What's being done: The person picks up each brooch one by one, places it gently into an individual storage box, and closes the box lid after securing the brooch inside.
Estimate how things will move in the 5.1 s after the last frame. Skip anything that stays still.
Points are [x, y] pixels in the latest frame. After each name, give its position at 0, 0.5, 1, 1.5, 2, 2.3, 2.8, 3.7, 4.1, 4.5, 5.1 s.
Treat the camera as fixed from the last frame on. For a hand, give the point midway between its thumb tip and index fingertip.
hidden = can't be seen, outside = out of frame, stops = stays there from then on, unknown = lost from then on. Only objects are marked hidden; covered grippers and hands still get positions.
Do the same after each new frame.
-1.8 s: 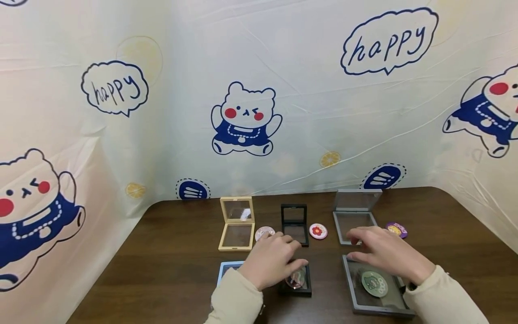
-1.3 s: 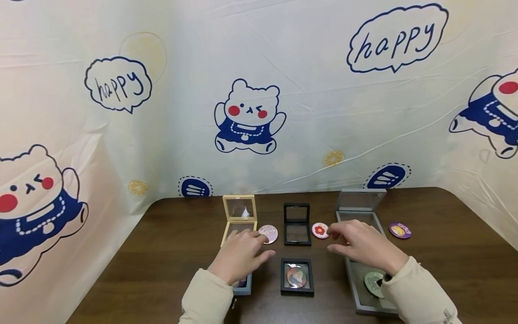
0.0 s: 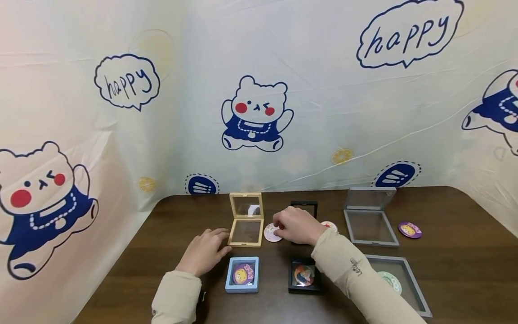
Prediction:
pale pink round brooch: [273, 233] [272, 233] [272, 234] [272, 233] [273, 233] [273, 234] [272, 233] [269, 233] [262, 235] [259, 235] [256, 235]
left hand: [222, 243] [223, 247] [223, 251] stops
right hand: [268, 230] [264, 231] [265, 233] [264, 235] [266, 237] [267, 237] [266, 235] [261, 236] [256, 239] stops

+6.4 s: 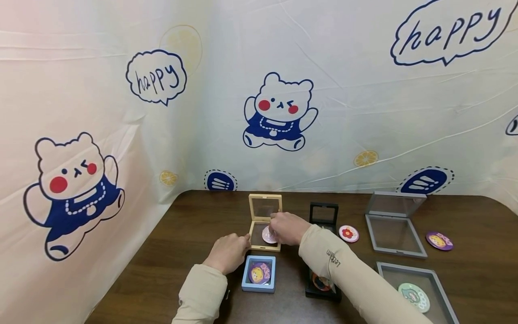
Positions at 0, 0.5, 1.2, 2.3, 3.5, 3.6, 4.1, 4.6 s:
left hand: [241, 251] [241, 251] [241, 250] [242, 251] [241, 205] [241, 204] [244, 210] [245, 224]
right hand: [267, 237] [262, 237] [262, 238] [261, 241] [272, 198] [271, 198] [266, 211] [263, 223]

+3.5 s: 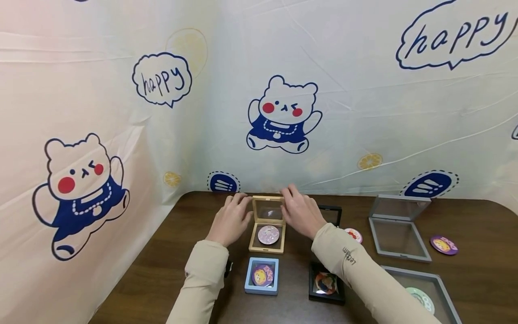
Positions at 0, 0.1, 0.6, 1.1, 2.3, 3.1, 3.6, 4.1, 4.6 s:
yellow hinged display box: [268, 224] [268, 224] [267, 229] [267, 234] stops
left hand: [245, 207] [245, 206] [247, 212] [248, 226] [252, 235] [250, 239] stops
right hand: [275, 200] [275, 201] [269, 213] [267, 225] [269, 236] [270, 244] stops

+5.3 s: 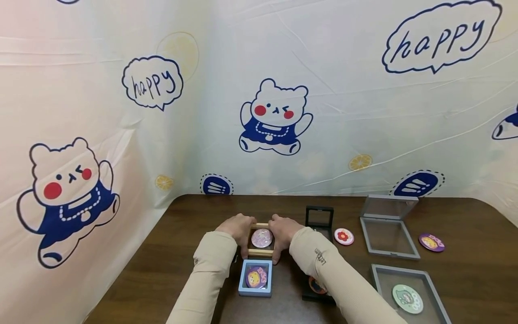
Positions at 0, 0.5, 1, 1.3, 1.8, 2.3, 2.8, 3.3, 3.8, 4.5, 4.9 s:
left hand: [244, 243] [244, 243] [244, 242] [245, 242] [244, 245] [245, 230] [271, 230] [287, 233] [297, 243] [301, 250] [300, 250]
right hand: [263, 248] [264, 248] [264, 247] [264, 248] [263, 245] [263, 233] [281, 233] [305, 234] [321, 233] [332, 233] [335, 234]

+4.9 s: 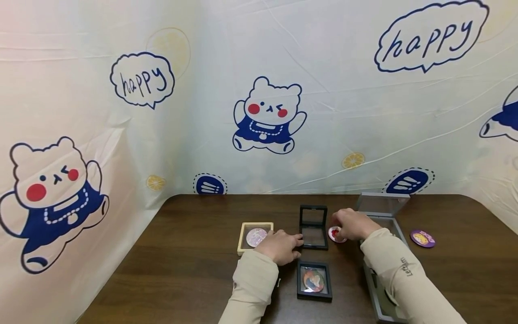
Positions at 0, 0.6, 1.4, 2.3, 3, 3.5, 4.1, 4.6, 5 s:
round brooch with red flower: [338, 234] [337, 234] [335, 232] [327, 234] [323, 236] [320, 237] [315, 237] stops
right hand: [329, 232] [329, 235] [331, 236] [322, 237] [316, 240] [314, 241] [308, 240] stops

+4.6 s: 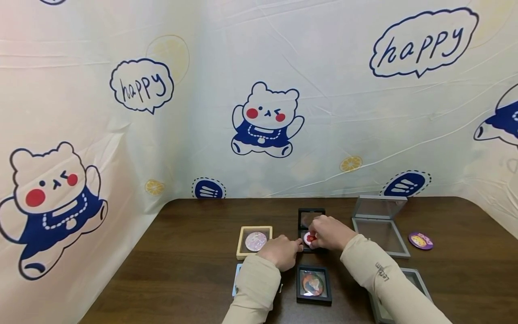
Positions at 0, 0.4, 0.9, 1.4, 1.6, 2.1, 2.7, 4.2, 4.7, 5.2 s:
left hand: [292, 250] [292, 249] [292, 249] [293, 252] [294, 244] [291, 216] [288, 211] [296, 222] [298, 236] [298, 237]

